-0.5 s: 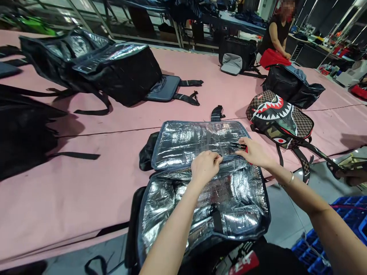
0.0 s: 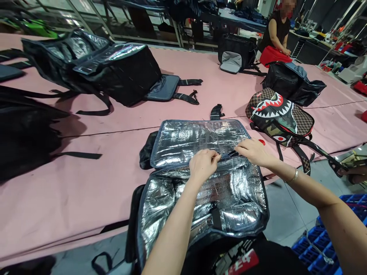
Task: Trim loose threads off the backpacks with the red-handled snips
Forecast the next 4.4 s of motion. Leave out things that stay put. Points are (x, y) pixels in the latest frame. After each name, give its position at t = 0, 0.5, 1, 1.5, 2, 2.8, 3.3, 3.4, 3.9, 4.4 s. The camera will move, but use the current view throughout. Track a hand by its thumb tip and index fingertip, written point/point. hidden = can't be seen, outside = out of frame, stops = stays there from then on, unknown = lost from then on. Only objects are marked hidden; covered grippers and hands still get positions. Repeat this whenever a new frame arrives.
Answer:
red-handled snips: (236, 152) (235, 153) (235, 152) (236, 150) (234, 150) (237, 149) (241, 144) (242, 145) (263, 145) (269, 204)
left hand: (218, 156)/(217, 159) (219, 156)/(218, 160) (219, 156)/(217, 160) (220, 155)/(217, 161) (220, 156)/(217, 161) (220, 155)/(218, 161) (220, 155)/(218, 160) (220, 155)/(218, 161) (212, 160)/(211, 160) (155, 218)/(146, 206)
right hand: (240, 150)/(236, 151) (238, 149)/(236, 153) (240, 146)/(238, 152) (238, 149)/(236, 149) (237, 151)/(234, 151) (239, 149)/(237, 150) (237, 149)/(238, 152) (238, 149)/(238, 152) (257, 148)/(256, 143) (263, 203)/(265, 181)

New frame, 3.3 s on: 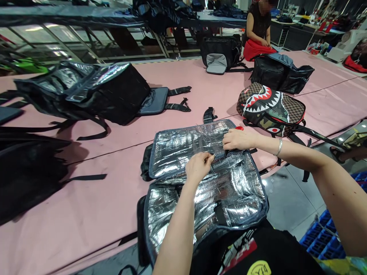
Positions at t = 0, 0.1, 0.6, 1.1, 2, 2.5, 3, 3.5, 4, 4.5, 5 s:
black backpack with silver foil lining: (202, 183) (203, 183) (201, 183) (204, 185) (212, 180) (211, 179) (210, 181) (204, 184) (201, 188) (210, 184) (210, 185)
red-handled snips: (231, 142) (231, 142) (252, 139) (266, 194) (275, 175) (239, 201) (236, 204) (236, 200) (237, 210) (242, 205) (234, 202)
left hand: (212, 156)/(212, 161) (213, 156)/(212, 161) (205, 161)/(205, 161) (158, 223)/(149, 213) (188, 235)/(188, 225) (232, 215)/(229, 207) (233, 215)/(230, 207) (234, 215)/(230, 207) (232, 213)/(230, 207) (225, 208)/(225, 210) (230, 214)/(230, 209)
right hand: (227, 147)/(229, 150) (228, 147)/(229, 150) (246, 143)/(245, 139) (260, 194)/(261, 173) (269, 179)/(270, 166) (240, 202)/(239, 199) (240, 202)/(239, 203) (233, 207)/(232, 198) (232, 217)/(232, 214) (237, 208)/(238, 207) (235, 205)/(233, 204)

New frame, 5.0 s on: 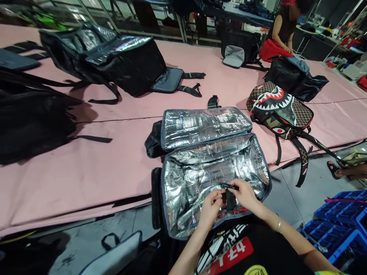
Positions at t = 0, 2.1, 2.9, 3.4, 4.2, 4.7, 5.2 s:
black backpack with silver foil lining: (211, 167) (210, 147) (215, 174) (216, 175) (214, 172) (223, 138) (213, 146)
red-handled snips: (231, 186) (227, 144) (220, 146) (218, 146) (230, 140) (226, 138) (226, 140)
left hand: (226, 195)/(226, 192) (207, 147)/(205, 151) (206, 147)/(203, 153) (206, 146)/(203, 153) (209, 145)/(207, 152) unknown
right hand: (231, 190)/(230, 189) (227, 150)/(226, 145) (221, 148)/(219, 145) (218, 146)/(218, 145) (227, 143)/(226, 143) (225, 143)/(225, 140) (224, 143)/(225, 141)

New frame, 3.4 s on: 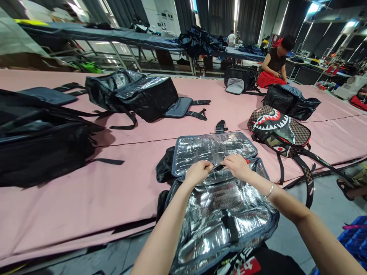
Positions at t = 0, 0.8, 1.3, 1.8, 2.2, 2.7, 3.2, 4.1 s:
black backpack with silver foil lining: (221, 195) (219, 192) (227, 158) (218, 166) (218, 191) stops
red-handled snips: (222, 166) (234, 160) (229, 158) (229, 160) (231, 160) (228, 162) (229, 159) (234, 157)
right hand: (223, 166)/(222, 165) (231, 162)/(230, 163) (229, 163)/(228, 160) (228, 163)/(229, 161) (232, 162)/(231, 159) (230, 161)/(229, 162) (227, 164)/(226, 158) (234, 158)/(233, 161)

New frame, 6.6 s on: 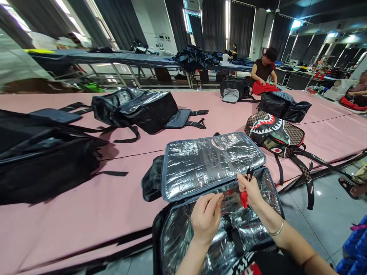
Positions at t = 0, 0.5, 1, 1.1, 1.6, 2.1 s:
black backpack with silver foil lining: (217, 200) (221, 199) stops
red-handled snips: (246, 188) (245, 186) (250, 180) (247, 180) (222, 176) (219, 174)
left hand: (218, 199)/(221, 196) (178, 197)/(164, 193) (197, 186)/(188, 191) (197, 186)/(189, 193) stops
right hand: (238, 175)/(244, 182) (238, 172)/(241, 179) (240, 171)/(242, 175) (237, 175)/(239, 173) (218, 176)/(216, 177) (214, 176)/(213, 178)

